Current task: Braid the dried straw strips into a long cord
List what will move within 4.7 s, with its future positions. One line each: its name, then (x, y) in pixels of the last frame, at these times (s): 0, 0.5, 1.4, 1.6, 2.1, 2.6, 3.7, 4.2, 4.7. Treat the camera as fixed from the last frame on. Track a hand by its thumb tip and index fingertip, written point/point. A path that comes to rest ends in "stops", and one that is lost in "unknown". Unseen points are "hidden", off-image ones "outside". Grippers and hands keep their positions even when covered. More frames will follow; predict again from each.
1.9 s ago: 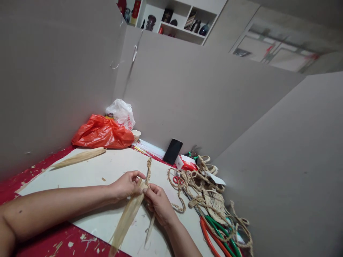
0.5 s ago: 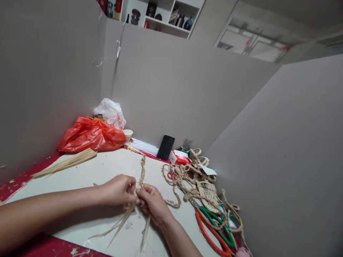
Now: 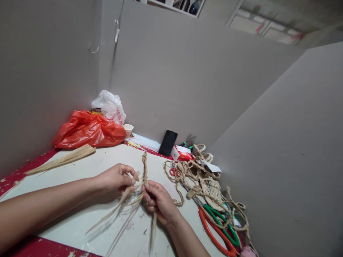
dried straw strip: (111, 211) (115, 205) hidden hidden hidden hidden hidden hidden hidden
left hand: (139, 183)/(137, 182) (139, 176)/(140, 183) (141, 187)/(136, 189) (139, 187)/(136, 188) (135, 189)/(133, 194) (137, 186)/(134, 189) (143, 184)/(139, 188) stops
right hand: (145, 182)/(144, 190) (142, 184)/(141, 192) (141, 185)/(140, 193) (142, 187)/(140, 192) (143, 188)/(144, 194) (141, 188)/(143, 194) (142, 187)/(146, 196) (138, 187)/(141, 197) (138, 188)/(141, 203)

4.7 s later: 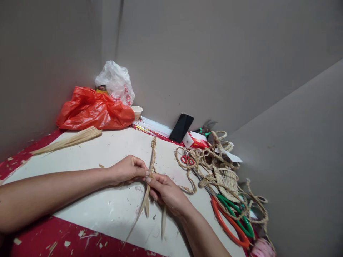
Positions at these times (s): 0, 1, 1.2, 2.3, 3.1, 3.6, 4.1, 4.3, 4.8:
left hand: (153, 173)/(148, 176) (152, 178)/(147, 183) (149, 179)/(147, 183) (153, 176)/(145, 179) (145, 180)/(145, 188) (144, 190)/(148, 192) (148, 177)/(150, 183) (148, 179)/(148, 185) (150, 179)/(145, 186)
right hand: (147, 175)/(150, 190) (150, 183)/(150, 191) (155, 181)/(154, 190) (160, 168)/(156, 170) (147, 175)/(146, 185) (143, 179)/(150, 190) (148, 177)/(147, 184) (147, 178)/(148, 186) unknown

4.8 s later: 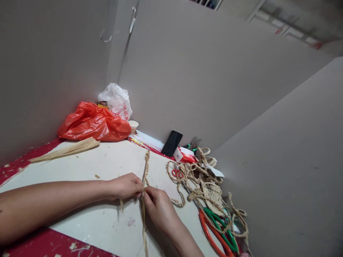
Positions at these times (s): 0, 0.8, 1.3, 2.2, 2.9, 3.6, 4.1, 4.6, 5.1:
dried straw strip: hidden hidden hidden hidden (93, 152) (104, 152) (116, 188) (126, 215) (131, 217)
wide dried straw strip: (66, 150) (66, 150) (66, 150) hidden (86, 149) (79, 152) (73, 154) stops
left hand: (144, 190)/(139, 197) (146, 194)/(143, 198) (144, 196)/(142, 199) (109, 152)/(110, 154) (103, 140)/(101, 141) (105, 150)/(103, 150) (134, 170)/(130, 166) (146, 195)/(139, 185) (142, 192)/(140, 189)

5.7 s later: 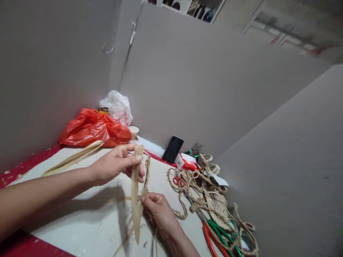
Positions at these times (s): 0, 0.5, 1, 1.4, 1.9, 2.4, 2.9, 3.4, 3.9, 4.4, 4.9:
dried straw strip: (136, 193) (104, 181) (78, 172) stops
left hand: (145, 158)/(142, 161) (108, 141)/(106, 139) (148, 192)/(142, 192) (146, 192)/(140, 193) (143, 174)/(136, 176) (148, 191)/(143, 190) (150, 192)/(144, 194) (143, 189)/(142, 195) (143, 194)/(143, 199) (141, 195)/(140, 199) (139, 196)/(141, 199)
right hand: (140, 195)/(149, 208) (141, 193)/(148, 207) (141, 192)/(141, 202) (138, 195)/(135, 206) (142, 193)/(139, 202) (147, 191)/(142, 200) (149, 190)/(141, 200) (147, 192)/(141, 203) (145, 193)/(144, 209) (141, 198)/(146, 212) (141, 196)/(145, 206)

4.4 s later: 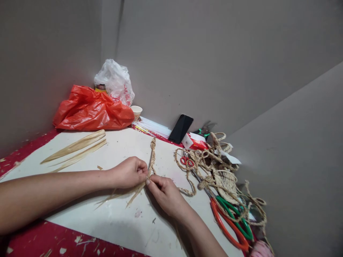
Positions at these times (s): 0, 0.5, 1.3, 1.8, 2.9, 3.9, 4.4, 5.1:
left hand: (147, 177)/(146, 181) (144, 178)/(147, 181) (149, 192)/(152, 187) (148, 180)/(148, 187) (149, 183)/(145, 192) (151, 187)/(146, 192) (144, 184)/(139, 191) (148, 237)/(128, 241)
right hand: (147, 180)/(152, 193) (147, 179)/(151, 188) (150, 175)/(155, 186) (149, 178)/(148, 188) (144, 187)/(142, 201) (148, 180)/(149, 197) (145, 180)/(146, 193) (148, 180)/(150, 188)

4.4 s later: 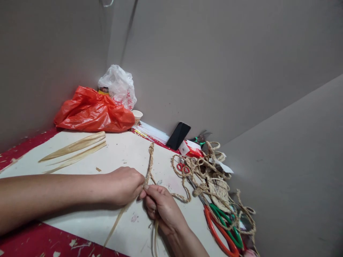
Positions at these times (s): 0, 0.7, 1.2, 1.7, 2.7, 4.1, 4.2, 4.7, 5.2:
dried straw strip: (77, 158) (77, 158) (77, 158) (93, 170) (133, 203) (135, 212) (134, 211) (131, 210) (130, 214)
left hand: (143, 188)/(138, 194) (146, 241)/(127, 245) (148, 183)/(146, 194) (124, 156)/(121, 157) (143, 186)/(144, 179) (149, 184)/(149, 184) (149, 184)/(148, 184) (146, 185)/(145, 185) (145, 184)/(142, 182)
right hand: (144, 183)/(144, 197) (148, 184)/(149, 192) (148, 183)/(149, 193) (147, 189)/(149, 196) (148, 181)/(147, 189) (151, 177)/(150, 184) (151, 176)/(151, 185) (149, 176)/(150, 185) (146, 178)/(150, 188)

